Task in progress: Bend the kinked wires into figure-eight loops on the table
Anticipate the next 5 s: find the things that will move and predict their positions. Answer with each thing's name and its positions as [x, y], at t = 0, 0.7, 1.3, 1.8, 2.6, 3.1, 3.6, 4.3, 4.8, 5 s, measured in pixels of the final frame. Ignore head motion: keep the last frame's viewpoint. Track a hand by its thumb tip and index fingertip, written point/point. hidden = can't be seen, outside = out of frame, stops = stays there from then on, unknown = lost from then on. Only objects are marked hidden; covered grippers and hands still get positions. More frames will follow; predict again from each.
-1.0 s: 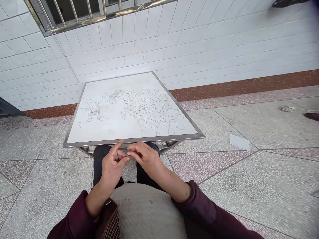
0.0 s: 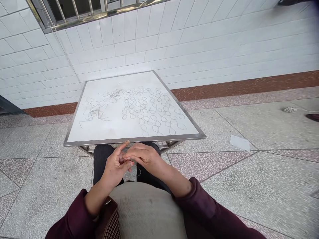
thin dark wire: [133, 165] [128, 156] [126, 155] [121, 156] [122, 153] [124, 152] [128, 154] stops
left hand: [135, 160]/[128, 142] [128, 155]/[123, 140] [130, 156]/[124, 139] [119, 149]/[113, 137] [120, 149]/[115, 140] [124, 150]/[120, 142] [128, 155]/[126, 146] [126, 153]/[122, 144] stops
right hand: [128, 155]/[125, 159] [130, 149]/[124, 150] [128, 149]/[124, 153] [125, 155]/[124, 151] [125, 150]/[122, 151] [127, 149]/[123, 148] [128, 149]/[126, 152] [130, 151]/[128, 150] stops

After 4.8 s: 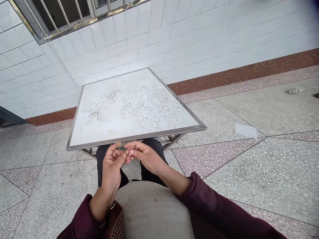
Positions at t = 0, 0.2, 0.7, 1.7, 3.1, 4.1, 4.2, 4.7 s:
left hand: [125, 152]/[120, 144] [126, 152]/[122, 144] [128, 154]/[122, 144] [128, 151]/[122, 142] [120, 153]/[122, 146] [126, 158]/[127, 152] [126, 158]/[126, 151] [123, 156]/[120, 148]
right hand: [128, 150]/[125, 147] [129, 151]/[125, 148] [131, 149]/[131, 149] [132, 147]/[131, 146] [126, 147]/[123, 149] [126, 147]/[124, 148] [127, 148]/[124, 149] [131, 143]/[125, 144]

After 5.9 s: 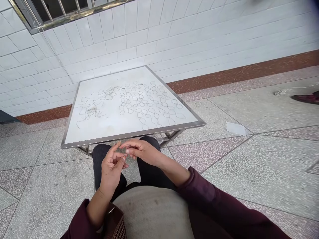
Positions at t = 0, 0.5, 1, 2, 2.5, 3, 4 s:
thin dark wire: [125, 152] [124, 150] [119, 136] [130, 121] [127, 116] [127, 119] [127, 119]
left hand: [126, 154]/[120, 143] [126, 154]/[118, 142] [119, 135]/[113, 128] [130, 128]/[133, 121] [129, 124]/[131, 119] [129, 131]/[133, 125] [82, 122]/[78, 119]
right hand: [125, 150]/[120, 149] [125, 143]/[122, 146] [132, 146]/[129, 146] [138, 154]/[134, 157] [137, 155]/[134, 157] [137, 155]/[134, 157] [133, 162]/[131, 166]

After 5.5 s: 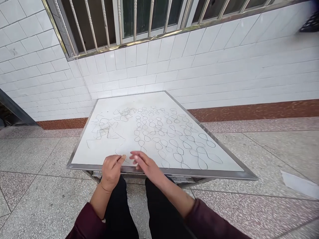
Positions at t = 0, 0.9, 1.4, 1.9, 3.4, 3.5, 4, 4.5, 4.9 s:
thin kinked wire: [125, 158] [135, 137] [125, 157] [134, 143] [139, 132] [141, 132] [142, 132] [140, 134] [144, 135]
left hand: [119, 161]/[126, 156] [120, 181]/[125, 175] [121, 154]/[121, 143] [130, 141]/[129, 129] [136, 130]/[126, 121] [138, 129]/[127, 119] [141, 131]/[137, 120] [138, 133]/[142, 125] [138, 135]/[145, 123]
right hand: [134, 158]/[130, 157] [138, 134]/[133, 136] [131, 158]/[127, 160] [137, 138]/[135, 144] [142, 133]/[139, 133] [142, 132]/[139, 132] [144, 134]/[141, 136] [144, 135]/[142, 139] [144, 134]/[143, 138]

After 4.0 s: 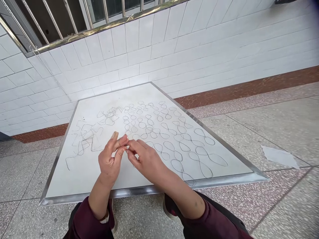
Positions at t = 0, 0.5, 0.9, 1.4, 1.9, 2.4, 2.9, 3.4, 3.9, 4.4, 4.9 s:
thin kinked wire: [126, 148] [124, 150] [129, 152] [131, 152] [140, 159] [137, 160] [138, 162] [138, 163] [136, 156] [132, 155] [130, 154]
left hand: [123, 148]/[116, 133] [121, 149]/[124, 138] [122, 152]/[127, 138] [123, 151]/[127, 136] [122, 152]/[137, 142] [127, 151]/[139, 142] [124, 151]/[133, 143] [126, 154]/[136, 146] [127, 150]/[123, 137] [126, 147]/[115, 133] [122, 145]/[114, 135]
right hand: [129, 150]/[126, 151] [128, 151]/[127, 157] [129, 149]/[128, 154] [128, 146]/[129, 148] [131, 147]/[130, 149] [131, 144]/[129, 146] [130, 143]/[130, 146] [128, 144]/[128, 148] [131, 139]/[129, 143] [130, 139]/[127, 142] [127, 139]/[125, 140]

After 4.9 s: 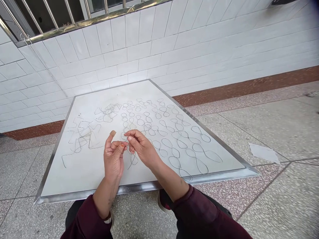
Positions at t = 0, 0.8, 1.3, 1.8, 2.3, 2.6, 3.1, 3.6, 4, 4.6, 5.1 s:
thin kinked wire: [130, 151] [119, 143] [121, 143] [122, 145] [120, 147] [122, 146] stops
left hand: [122, 143]/[113, 132] [114, 140]/[104, 131] [116, 141]/[107, 131] [120, 143]/[111, 132] [122, 145]/[115, 132] [122, 145]/[115, 133] [121, 144]/[115, 132] [121, 144]/[117, 133] [122, 144]/[118, 134] [123, 144]/[120, 135] [119, 143]/[116, 134]
right hand: [127, 136]/[125, 137] [123, 143]/[121, 144] [125, 139]/[127, 134] [128, 143]/[122, 136] [129, 146]/[121, 144] [130, 146]/[121, 145] [130, 145]/[120, 145] [128, 145]/[121, 143] [129, 146]/[121, 147] [127, 142]/[127, 142] [127, 138]/[126, 145]

